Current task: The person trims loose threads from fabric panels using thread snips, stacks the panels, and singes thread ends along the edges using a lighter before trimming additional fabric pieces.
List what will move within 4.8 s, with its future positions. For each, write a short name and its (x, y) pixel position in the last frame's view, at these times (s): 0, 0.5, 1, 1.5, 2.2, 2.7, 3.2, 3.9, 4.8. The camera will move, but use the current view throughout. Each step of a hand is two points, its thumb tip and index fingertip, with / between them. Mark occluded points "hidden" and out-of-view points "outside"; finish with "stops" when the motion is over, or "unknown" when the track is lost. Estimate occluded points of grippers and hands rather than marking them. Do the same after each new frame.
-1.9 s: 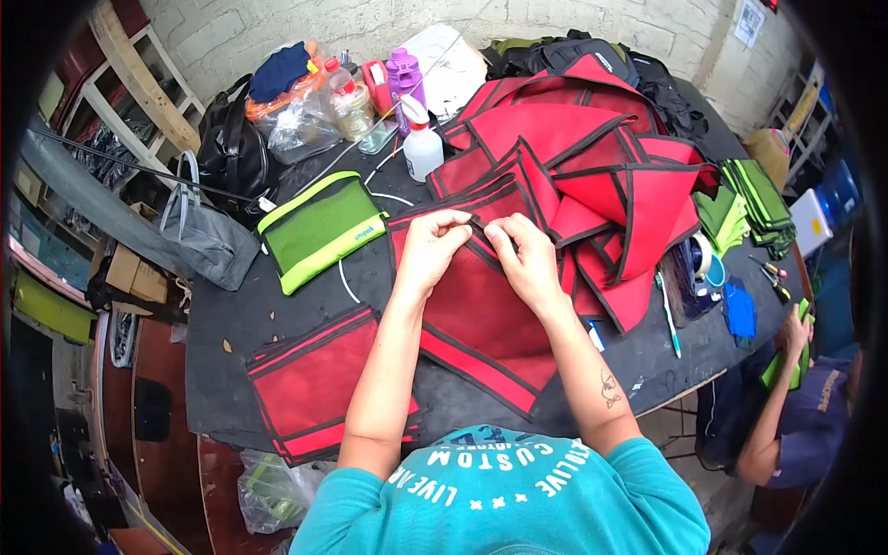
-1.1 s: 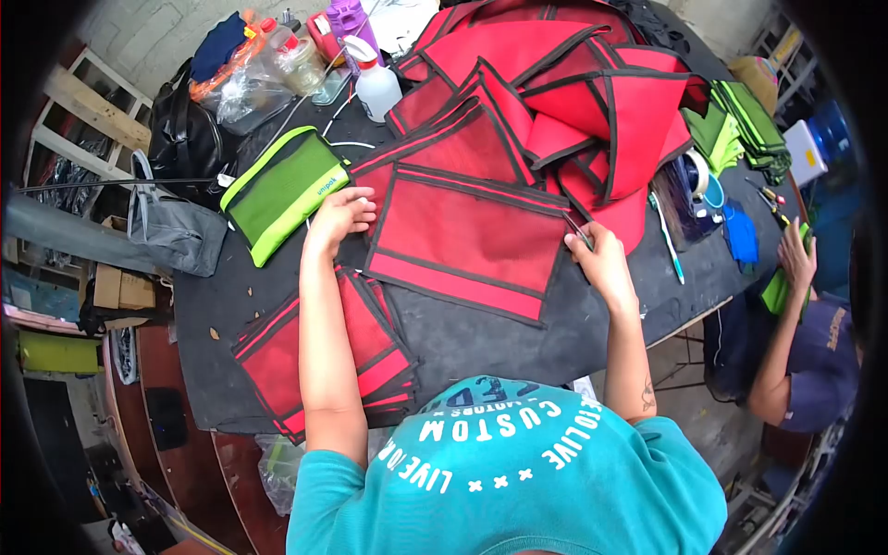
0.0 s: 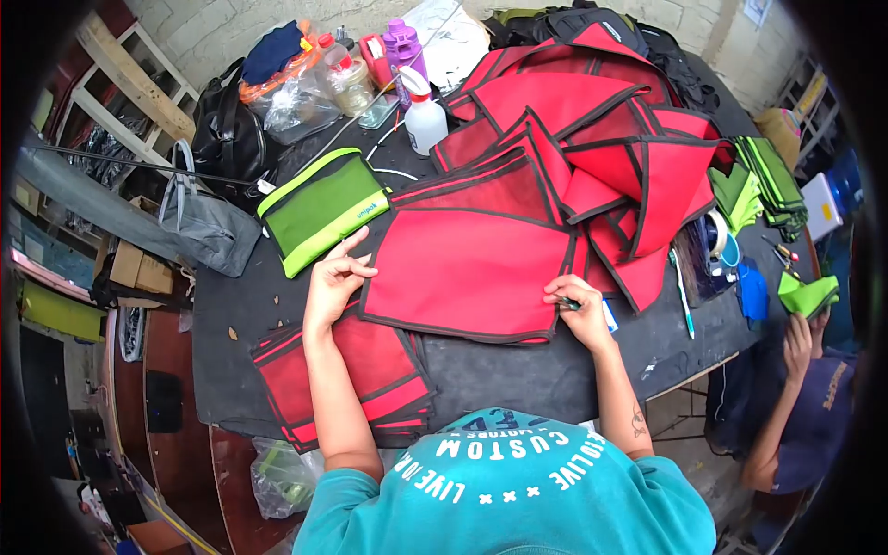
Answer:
thread snips: (566, 302) (577, 289) (594, 267) (555, 260) (550, 237) (562, 258) (581, 277) (575, 284) (618, 283)
red mesh panel with black trim: (469, 275) (464, 260) (461, 262) (473, 263) (482, 272) (491, 260) (471, 251) (470, 256) (469, 236)
left hand: (363, 279)/(376, 270) (357, 265)/(367, 256) (342, 248)/(345, 240) (400, 205)/(401, 178) (522, 229)/(524, 205) (525, 217)/(523, 184) (533, 270)/(528, 246) (547, 274)/(544, 249) (346, 201)/(332, 170)
right hand: (556, 307)/(552, 299) (572, 297)/(559, 286) (582, 271)/(575, 258) (533, 257)/(535, 231) (540, 243)/(548, 228) (547, 259)/(560, 253) (569, 268)/(580, 261) (561, 277)/(569, 273) (584, 284)/(594, 270)

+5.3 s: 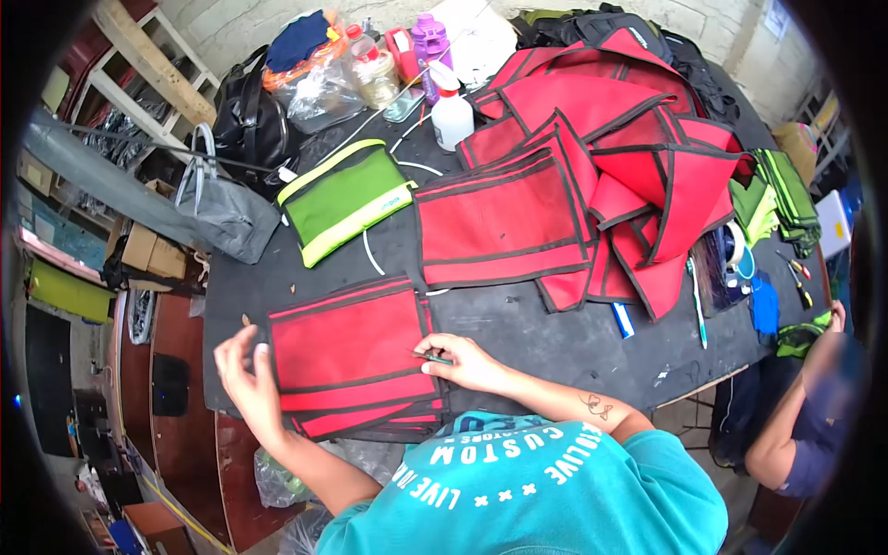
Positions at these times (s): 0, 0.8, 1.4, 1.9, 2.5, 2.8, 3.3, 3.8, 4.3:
thread snips: (434, 358) (521, 297) (544, 257) (539, 193) (654, 215) (672, 284) (583, 233) (554, 219) (601, 237)
red mesh panel with black trim: (499, 222) (499, 222) (499, 222) (490, 239) (535, 243) (554, 257) (535, 278) (533, 294) (539, 300)
left hand: (258, 344)/(252, 330) (545, 504)/(560, 499) outside outside (570, 470)/(587, 450) (448, 203)/(432, 183) (514, 208)/(515, 196) (521, 216)/(525, 205) (531, 221)/(536, 213)
right hand: (421, 366)/(418, 355) (506, 309)/(504, 304) (523, 264)/(525, 257) (541, 205)/(553, 192) (626, 223)/(629, 208) (646, 283)/(651, 267) (575, 242)/(584, 221) (542, 215)/(547, 209) (557, 209)/(555, 209)

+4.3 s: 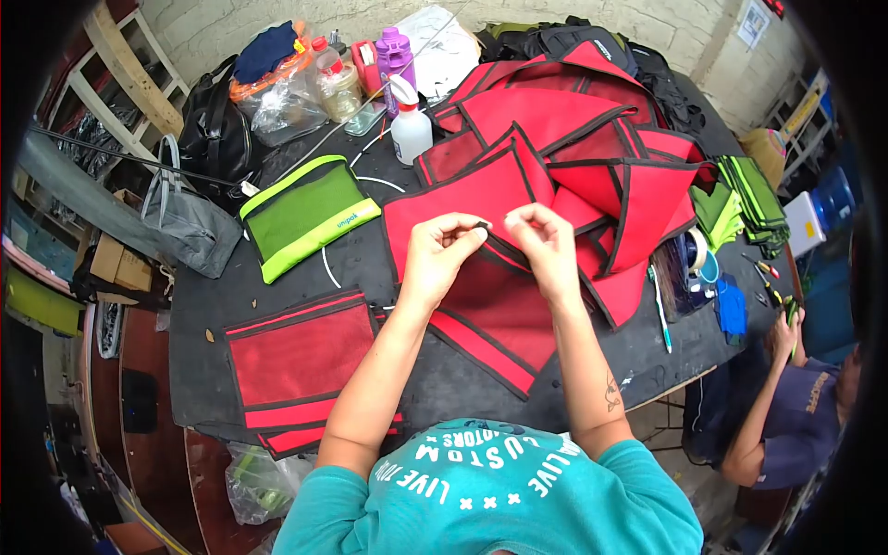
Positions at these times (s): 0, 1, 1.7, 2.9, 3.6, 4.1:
thread snips: (555, 249) (629, 276) (501, 279) (542, 252) (530, 312) hidden
red mesh panel with black trim: (495, 312) (530, 249) (519, 253) (499, 279) (521, 276) (508, 290)
left hand: (483, 235)/(488, 227) (432, 302)/(443, 258) (472, 276)/(482, 244) (493, 277)/(496, 273) (509, 293)/(509, 288) (468, 281)/(474, 279)
right hand: (509, 223)/(507, 222) (621, 269)/(617, 261) (496, 276)/(499, 284) (515, 260)/(530, 246) (520, 309)/(524, 302) (568, 267)/(568, 261)

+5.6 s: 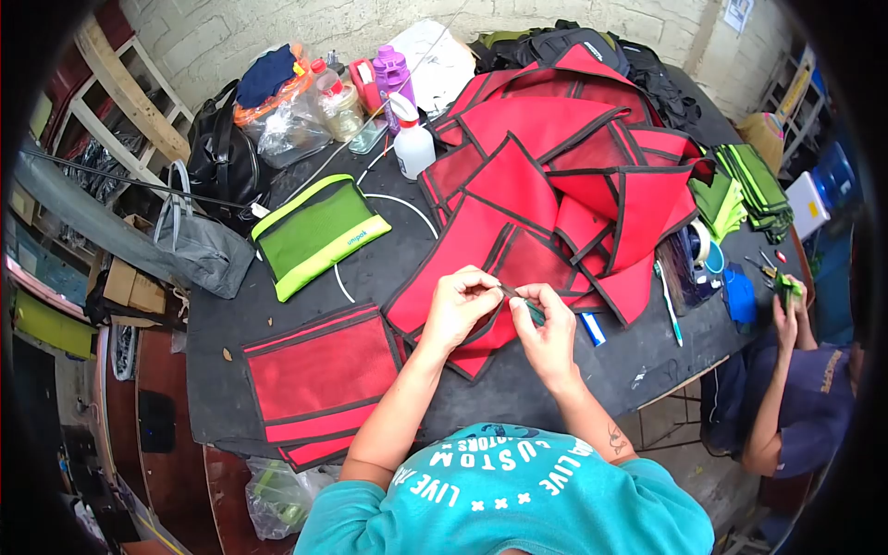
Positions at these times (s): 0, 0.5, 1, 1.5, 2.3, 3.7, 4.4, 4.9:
thread snips: (526, 304) (571, 253) (573, 232) (576, 165) (570, 160) (568, 310) (591, 292) (571, 306)
red mesh panel with black trim: (516, 277) (504, 288) (447, 248) (453, 192) (456, 189) (472, 287) (466, 292) (473, 298)
right hand: (517, 301)/(524, 293) (557, 260)/(566, 251) (561, 245)/(559, 238) (551, 174)/(560, 175) (550, 167)/(555, 166) (560, 310)/(562, 294) (579, 297)/(582, 296) (553, 316)/(562, 297)

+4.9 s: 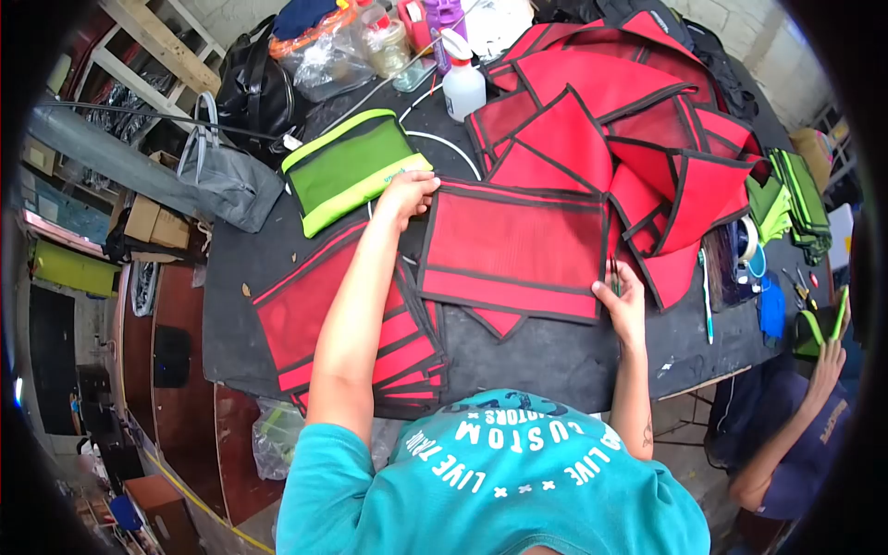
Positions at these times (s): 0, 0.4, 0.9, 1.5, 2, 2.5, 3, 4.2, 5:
thread snips: (613, 279) (547, 200) (541, 198) (535, 196) (553, 157) (613, 202) (623, 254) (614, 223) (642, 204)
red mesh panel with black trim: (515, 253) (529, 272) (525, 281) (525, 282) (523, 252) (311, 309) (318, 306) stops
red mesh panel with black trim: (527, 172) (527, 172) (527, 172) (527, 172) (527, 172) (513, 237) (509, 229) (476, 260) (552, 236)
left hand: (432, 188)/(435, 180) (495, 178)/(499, 174) (503, 182)/(506, 178) (501, 186)/(505, 178) (480, 212)/(498, 178) (227, 326)/(210, 294) (601, 201)/(603, 185) (573, 204)/(580, 198) (585, 200)/(597, 186)
right hand: (593, 286)/(605, 267) (540, 200)/(548, 191) (537, 179)/(544, 175) (528, 204)/(542, 181) (540, 180)/(555, 157) (603, 194)/(610, 195) (638, 227)/(619, 229) (597, 217)/(600, 214) (601, 220)/(604, 209)

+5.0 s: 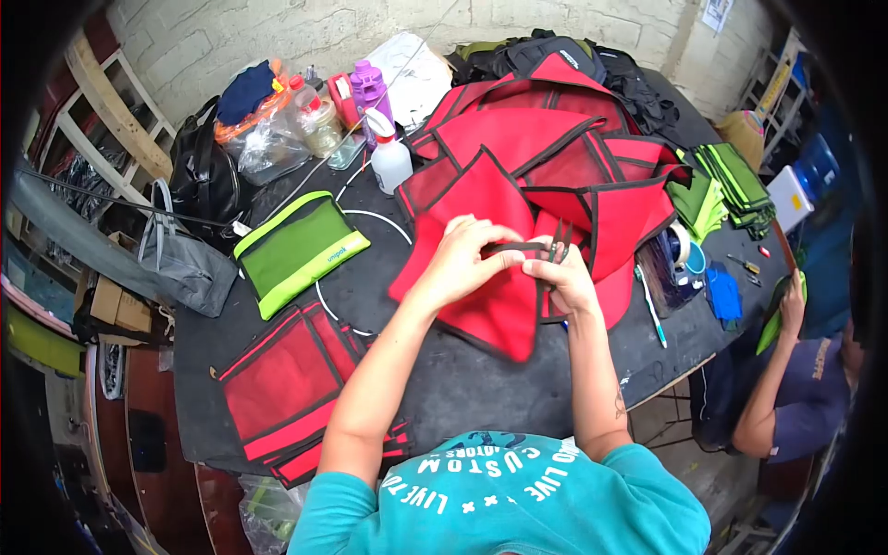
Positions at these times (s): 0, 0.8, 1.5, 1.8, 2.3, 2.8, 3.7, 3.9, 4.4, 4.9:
thread snips: (559, 244) (568, 263) (574, 276) (578, 287) (599, 270) (571, 293) (430, 264) (428, 261) (439, 263) (448, 264)
red mesh panel with black trim: (479, 291) (477, 311) (486, 293) (489, 291) (485, 271) (479, 307) (475, 318) (479, 318) (475, 333) (477, 338)
left hand: (504, 254)/(513, 238) (501, 251)/(498, 249) (391, 269)/(394, 252) (405, 329)/(407, 299) (366, 279)/(380, 256) (393, 270)/(390, 258) (391, 265)/(393, 261) (397, 267)/(398, 263) (411, 269)/(412, 265) (418, 274)/(420, 272)
right hand: (523, 268)/(524, 256) (518, 255)/(516, 261) (559, 274)/(565, 259) (573, 293)/(562, 272) (579, 268)/(578, 255) (552, 293)/(554, 291) (424, 271)/(431, 255) (423, 265)/(430, 252) (427, 268)/(433, 258) (434, 268)/(439, 267)

